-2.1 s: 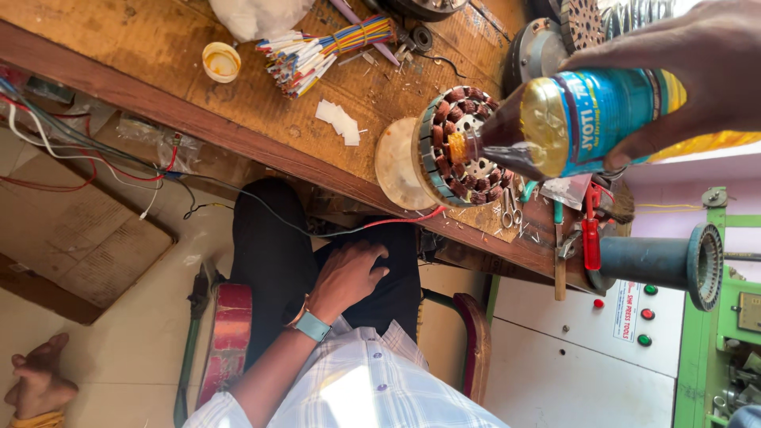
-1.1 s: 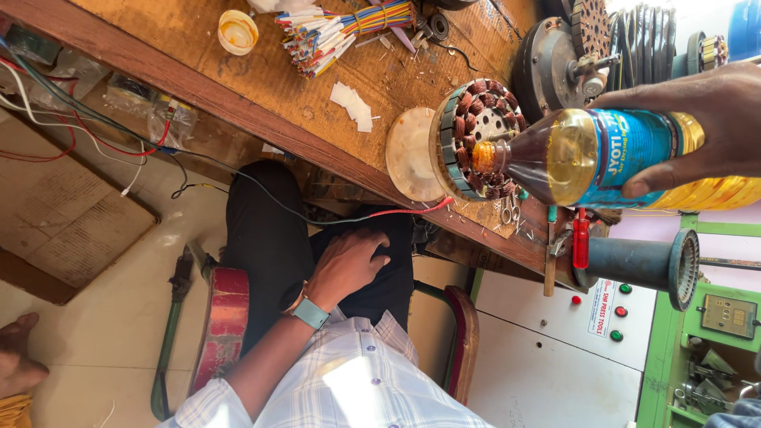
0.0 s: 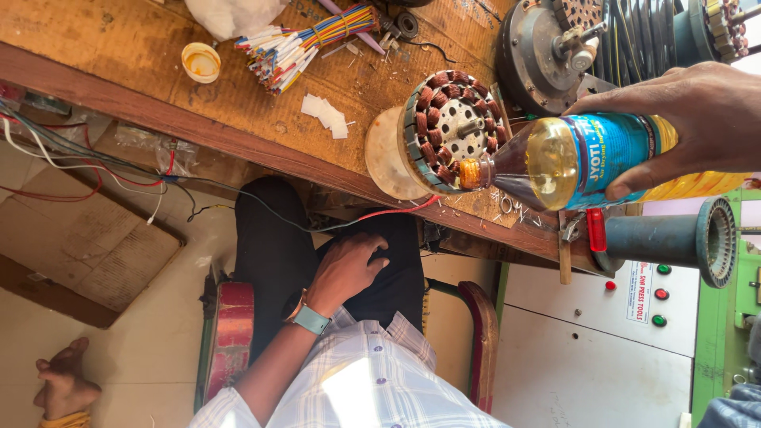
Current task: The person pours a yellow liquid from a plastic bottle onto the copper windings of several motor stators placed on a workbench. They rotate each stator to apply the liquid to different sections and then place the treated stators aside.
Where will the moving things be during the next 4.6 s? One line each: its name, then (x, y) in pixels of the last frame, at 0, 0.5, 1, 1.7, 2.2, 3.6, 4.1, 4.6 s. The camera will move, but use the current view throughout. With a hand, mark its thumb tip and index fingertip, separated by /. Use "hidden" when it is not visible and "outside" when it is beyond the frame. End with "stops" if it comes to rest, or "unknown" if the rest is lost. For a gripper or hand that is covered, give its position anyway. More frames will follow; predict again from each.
plastic bottle of yellow liquid with blue label: (601, 160) (594, 165) (584, 154) (561, 155) (603, 237) (555, 194) (571, 196) (568, 195)
left hand: (386, 264)/(383, 248) (381, 263)/(379, 247) (371, 262)/(370, 246) (359, 268)/(359, 251) (382, 273)/(383, 265) (431, 302)/(430, 289) (477, 147)/(503, 123) (461, 145)/(476, 104)
right hand: (620, 198)/(573, 110) (608, 202)/(569, 114) (597, 189)/(568, 107) (561, 191)/(570, 109) (595, 271)/(639, 234) (528, 237)/(544, 232) (523, 227)/(523, 222) (519, 224)/(520, 219)

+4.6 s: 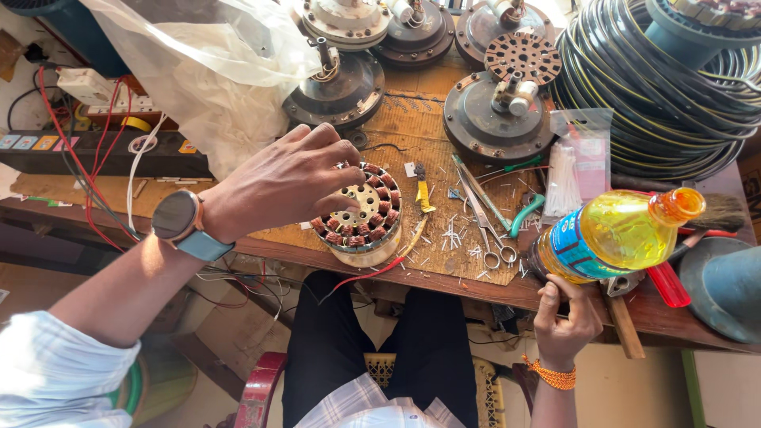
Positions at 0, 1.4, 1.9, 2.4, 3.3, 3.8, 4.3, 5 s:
plastic bottle of yellow liquid with blue label: (606, 238) (624, 237) (602, 233) (588, 238) (603, 245) (605, 253) (614, 263) (620, 263)
motor stator with copper windings: (359, 208) (357, 204) (353, 198) (374, 74) (410, 74) (414, 80) (428, 69) (432, 59)
white plastic spool stand: (366, 254) (369, 255) (380, 242) (410, 127) (423, 126) (423, 133) (433, 104) (424, 96)
left hand: (355, 213)/(361, 181) (345, 259)/(331, 223) (396, 216)/(369, 184) (417, 115)/(386, 83) (431, 108)/(409, 83) (429, 117)/(410, 93) (451, 83)/(445, 63) (403, 210)/(400, 192)

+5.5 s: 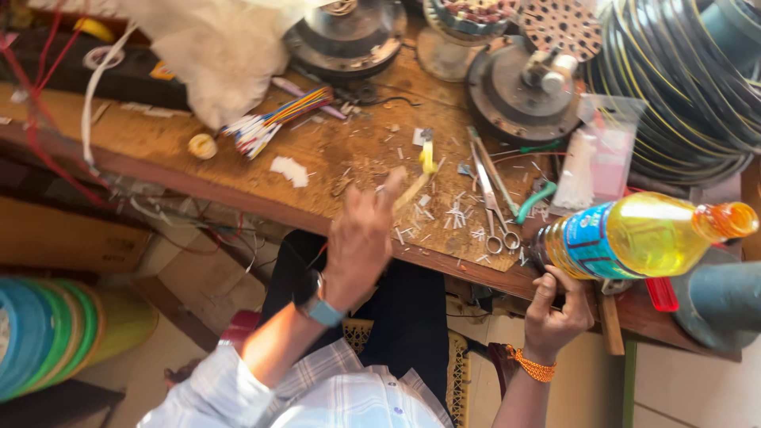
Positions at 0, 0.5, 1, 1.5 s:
plastic bottle of yellow liquid with blue label: (630, 238) (629, 233) (622, 245) (718, 233)
red test lead with yellow clip: (410, 193) (258, 75) (247, 148) (297, 205)
left hand: (383, 205)/(394, 159) (228, 90)/(217, 68) (299, 198)/(300, 196) (366, 336)/(371, 327)
right hand: (549, 272)/(550, 266) (550, 271)/(551, 264) (564, 279)/(562, 273) outside

